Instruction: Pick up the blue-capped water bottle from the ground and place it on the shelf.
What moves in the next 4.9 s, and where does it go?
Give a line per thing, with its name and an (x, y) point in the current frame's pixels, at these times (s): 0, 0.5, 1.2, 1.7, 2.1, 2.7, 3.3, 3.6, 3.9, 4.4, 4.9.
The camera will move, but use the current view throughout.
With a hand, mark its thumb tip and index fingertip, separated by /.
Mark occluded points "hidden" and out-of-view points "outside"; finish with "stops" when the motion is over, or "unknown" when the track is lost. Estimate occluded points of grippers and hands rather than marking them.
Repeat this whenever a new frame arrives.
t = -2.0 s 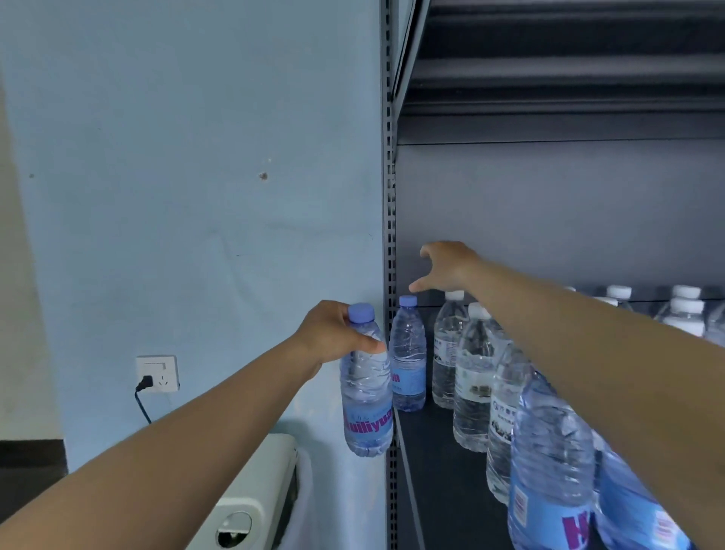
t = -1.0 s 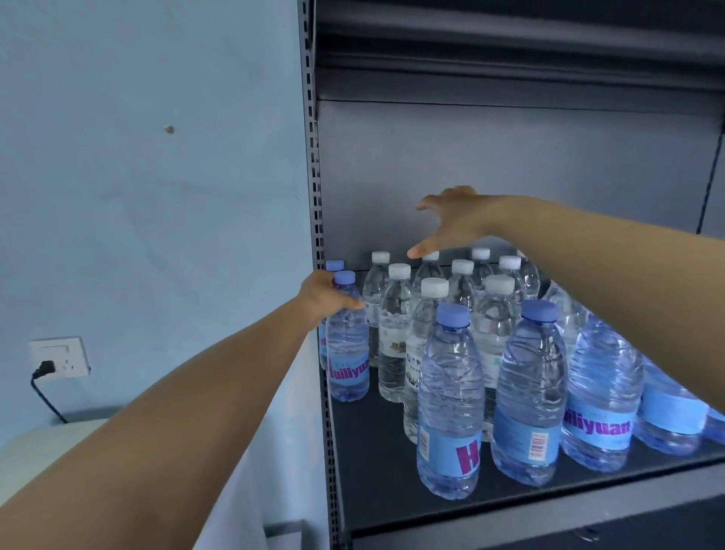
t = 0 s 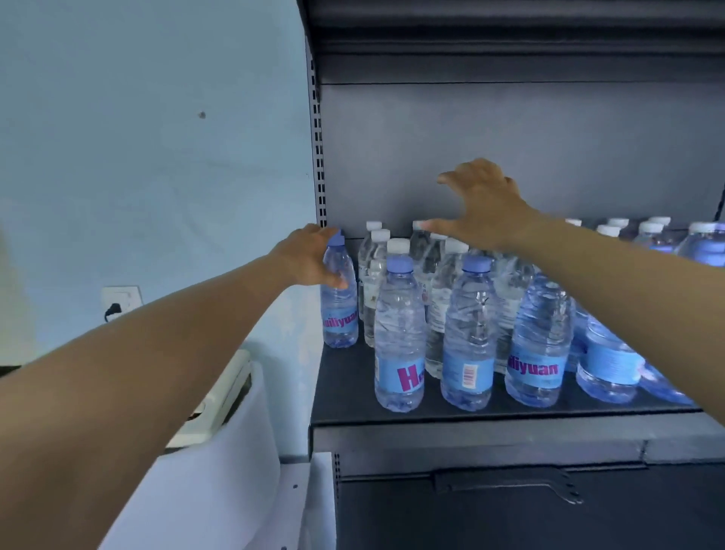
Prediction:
blue-capped water bottle: hidden hidden outside outside outside outside outside outside outside (150, 548) (165, 368)
blue-capped water bottle: hidden hidden outside outside outside outside outside outside outside (334, 402) (324, 313)
left hand: (348, 286)/(335, 227) (350, 448)/(322, 367) outside outside outside outside outside outside outside (187, 394)/(165, 393) (192, 301)/(183, 294)
right hand: (423, 219)/(438, 174) (489, 401)/(496, 330) outside outside outside outside outside outside outside (302, 290)/(319, 269) (306, 257)/(320, 244)

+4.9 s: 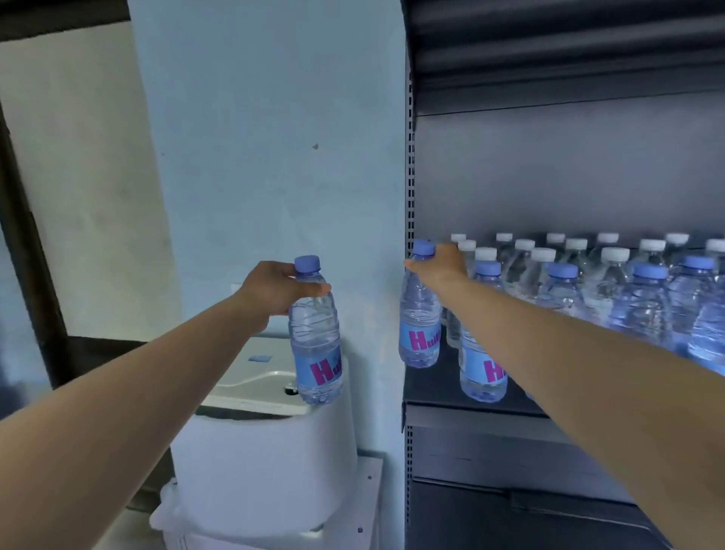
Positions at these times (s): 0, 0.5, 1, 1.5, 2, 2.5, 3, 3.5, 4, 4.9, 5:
blue-capped water bottle: (315, 331) (339, 323) (399, 310) (437, 336) (435, 331) (433, 343) stops
left hand: (329, 287)/(322, 282) (350, 284)/(348, 279) (410, 268)/(411, 257) (458, 298)/(450, 287) (459, 297)/(438, 289) (394, 454)/(373, 387) outside outside outside outside outside
right hand: (407, 260)/(417, 250) (416, 271)/(426, 261) (447, 207)/(466, 176) (506, 209)/(526, 178) (543, 238)/(567, 196) (476, 458)/(499, 399) outside outside outside outside outside

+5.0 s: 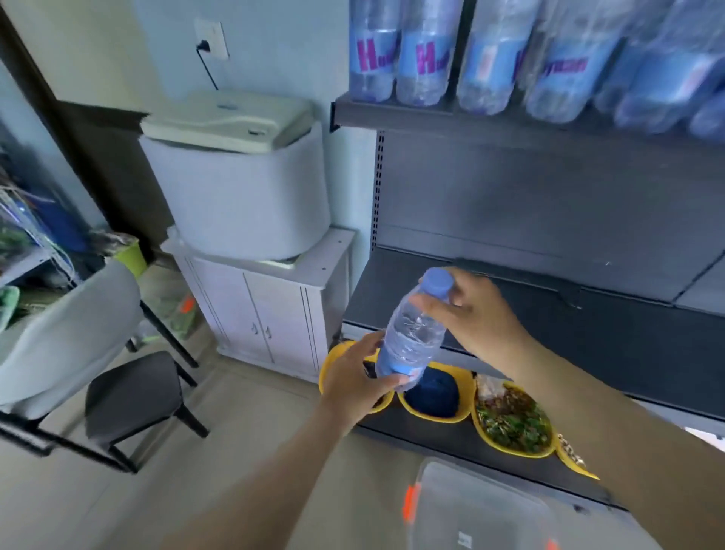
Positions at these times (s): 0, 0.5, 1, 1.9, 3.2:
blue-capped water bottle: (413, 332) outside outside outside outside
left hand: (411, 382)/(397, 340) outside outside outside outside
right hand: (409, 296)/(415, 290) outside unknown

